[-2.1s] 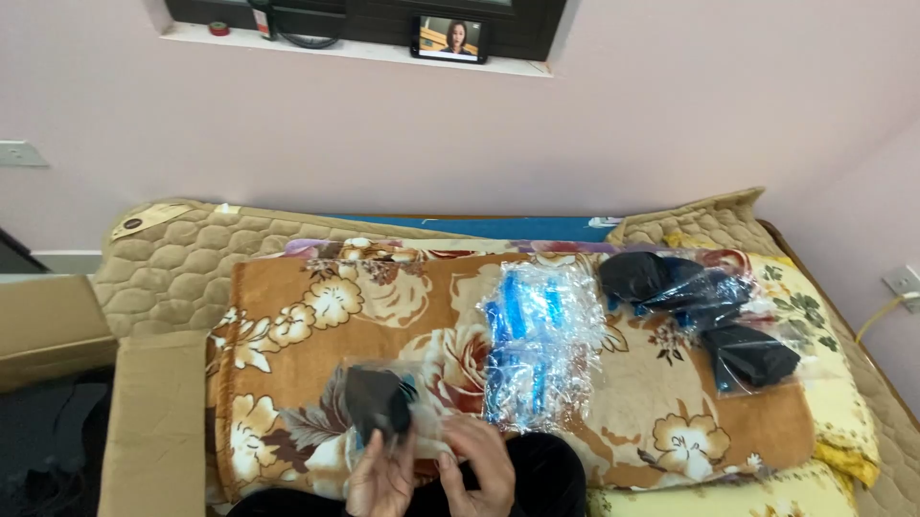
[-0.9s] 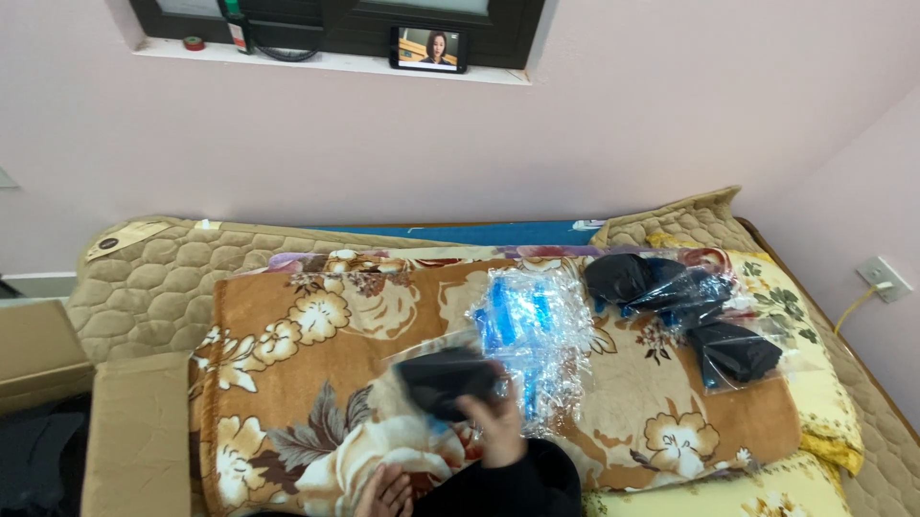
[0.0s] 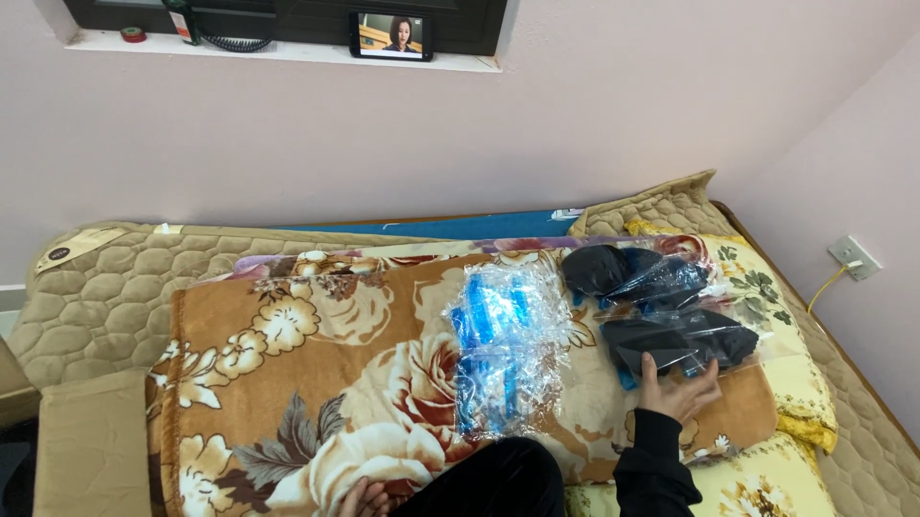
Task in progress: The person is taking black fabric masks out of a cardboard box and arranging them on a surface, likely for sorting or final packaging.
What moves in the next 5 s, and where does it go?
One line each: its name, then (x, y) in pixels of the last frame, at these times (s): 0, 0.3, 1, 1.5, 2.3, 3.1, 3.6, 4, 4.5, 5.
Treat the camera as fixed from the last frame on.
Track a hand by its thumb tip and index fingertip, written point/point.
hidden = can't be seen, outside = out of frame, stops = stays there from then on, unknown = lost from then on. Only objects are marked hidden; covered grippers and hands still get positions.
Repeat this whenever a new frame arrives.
stack of black fabric masks: hidden hidden outside (7, 445) outside outside outside outside outside (385, 430)
left hand: (363, 473)/(376, 471) (321, 513)/(333, 501) outside (44, 482)/outside outside outside (59, 487)/outside (2, 467)/outside outside (394, 468)/(406, 432)
right hand: (646, 354)/(716, 358) (605, 352)/(661, 345) (410, 441)/(406, 435) (412, 439)/(407, 433) (414, 435)/(409, 429) (417, 432)/(411, 427) (416, 433)/(411, 429) (413, 437)/(408, 430) (412, 437)/(407, 430) (436, 399)/(419, 380)

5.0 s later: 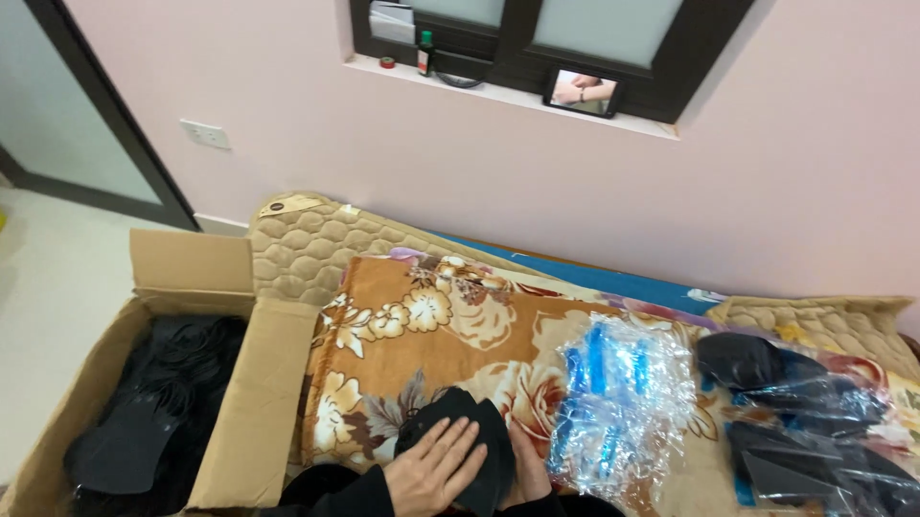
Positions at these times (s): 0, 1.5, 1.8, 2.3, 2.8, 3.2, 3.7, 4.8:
stack of black fabric masks: (460, 438) (469, 429) (466, 428) (462, 439) (481, 409) (456, 432) (454, 419) (436, 430)
left hand: (460, 476)/(481, 446) (456, 445)/(474, 415) (470, 458)/(475, 401) (465, 454)/(476, 422) (472, 438)/(436, 392) (447, 451)/(456, 441) (447, 432)/(457, 428) (435, 453)/(444, 440)
right hand: (514, 429)/(501, 404) (464, 451)/(481, 417) (454, 459)/(482, 405) (466, 466)/(478, 421) (488, 434)/(510, 399) (464, 451)/(471, 421) (472, 440)/(501, 408) (534, 401)/(534, 399)

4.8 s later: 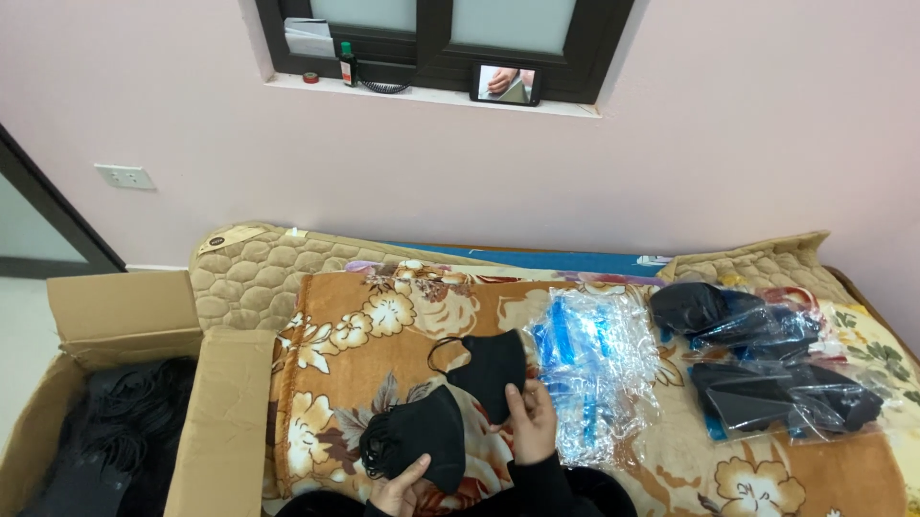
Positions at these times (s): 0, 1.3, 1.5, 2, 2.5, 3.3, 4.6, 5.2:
black fabric mask: (489, 368) (486, 387) (487, 385) (487, 385) (487, 385) (487, 385) hidden hidden
black fabric mask: hidden hidden hidden hidden hidden (440, 420) (488, 393) (486, 394)
right hand: (511, 389)/(510, 387) (475, 429)/(476, 393) (477, 429)/(473, 411) (451, 446)/(461, 410) (453, 444)/(462, 417) (452, 445)/(458, 439) (503, 403)/(512, 394) (499, 408)/(510, 384)

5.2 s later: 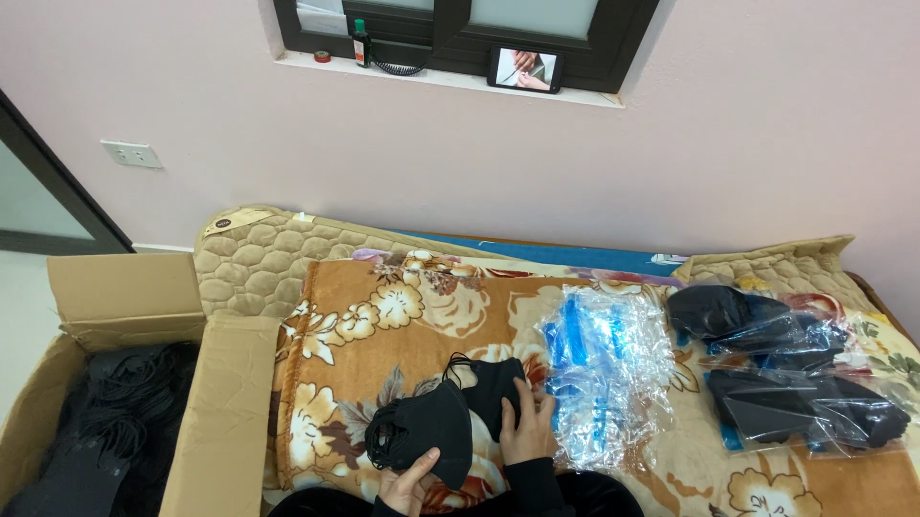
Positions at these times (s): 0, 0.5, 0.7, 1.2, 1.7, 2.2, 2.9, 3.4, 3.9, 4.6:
black fabric mask: hidden hidden hidden hidden hidden hidden (442, 412) (503, 376) (496, 389) (494, 390)
left hand: (430, 455)/(429, 433) (432, 455)/(430, 436) (431, 455)/(429, 437) (431, 451)/(428, 432) (438, 451)/(437, 444) (435, 449)/(426, 459) (436, 451)/(432, 439) (427, 452)/(424, 434) (430, 456)/(427, 437) (431, 459)/(428, 442)
right hand: (507, 403)/(519, 380) (506, 403)/(514, 385) (505, 402)/(513, 384) (505, 404)/(515, 384) (479, 426)/(476, 407) (457, 449)/(460, 437) (467, 433)/(470, 423) (526, 396)/(518, 397) (511, 408)/(523, 396) (507, 410)/(518, 390)

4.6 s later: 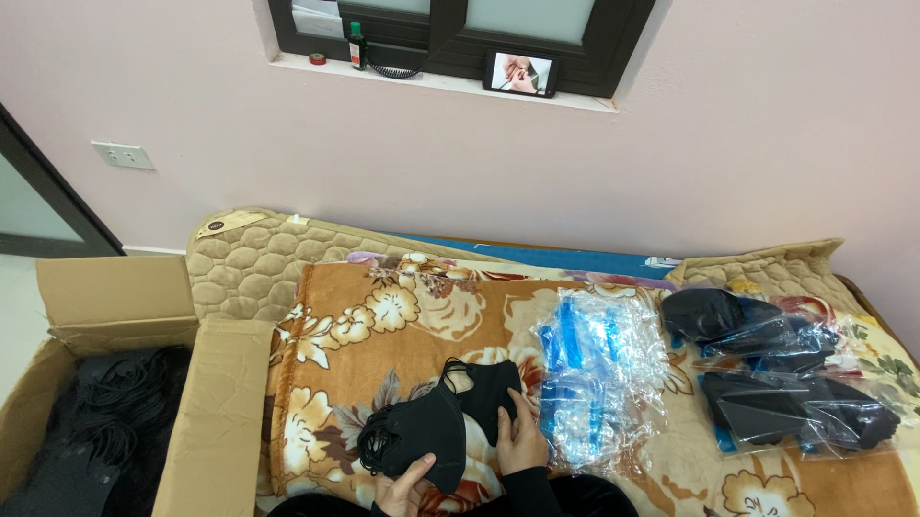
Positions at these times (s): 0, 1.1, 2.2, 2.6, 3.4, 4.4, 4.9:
black fabric mask: hidden hidden hidden hidden (437, 413) (438, 417) (493, 379)
right hand: (503, 412)/(514, 391) (504, 412)/(513, 390) (449, 449)/(468, 425) (449, 450)/(472, 422) (456, 447)/(465, 433) (463, 442)/(469, 435) (513, 404)/(513, 400)

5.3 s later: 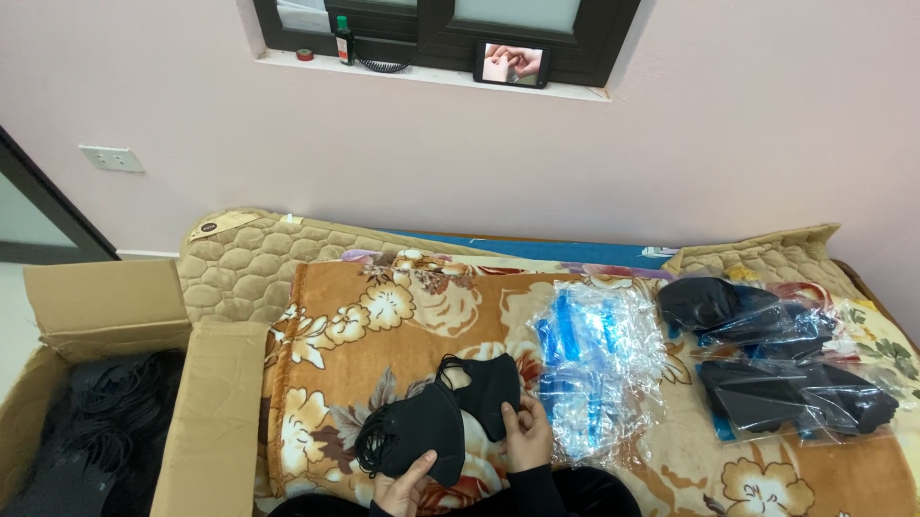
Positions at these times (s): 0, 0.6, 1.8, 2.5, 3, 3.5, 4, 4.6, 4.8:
black fabric mask: hidden hidden hidden hidden (442, 417) (492, 380) (490, 389) stops
left hand: (427, 458)/(426, 445) (430, 460)/(426, 446) (431, 453)/(430, 447) (428, 449)/(414, 477) (425, 450)/(428, 444) (421, 454)/(424, 449) (420, 456)/(420, 445) stops
right hand: (508, 407)/(513, 401) (502, 410)/(515, 393) (477, 428)/(478, 414) (449, 447)/(458, 437) (467, 436)/(467, 426) (514, 402)/(511, 395) (505, 410)/(522, 391) (500, 414)/(502, 392) (500, 414)/(501, 392)

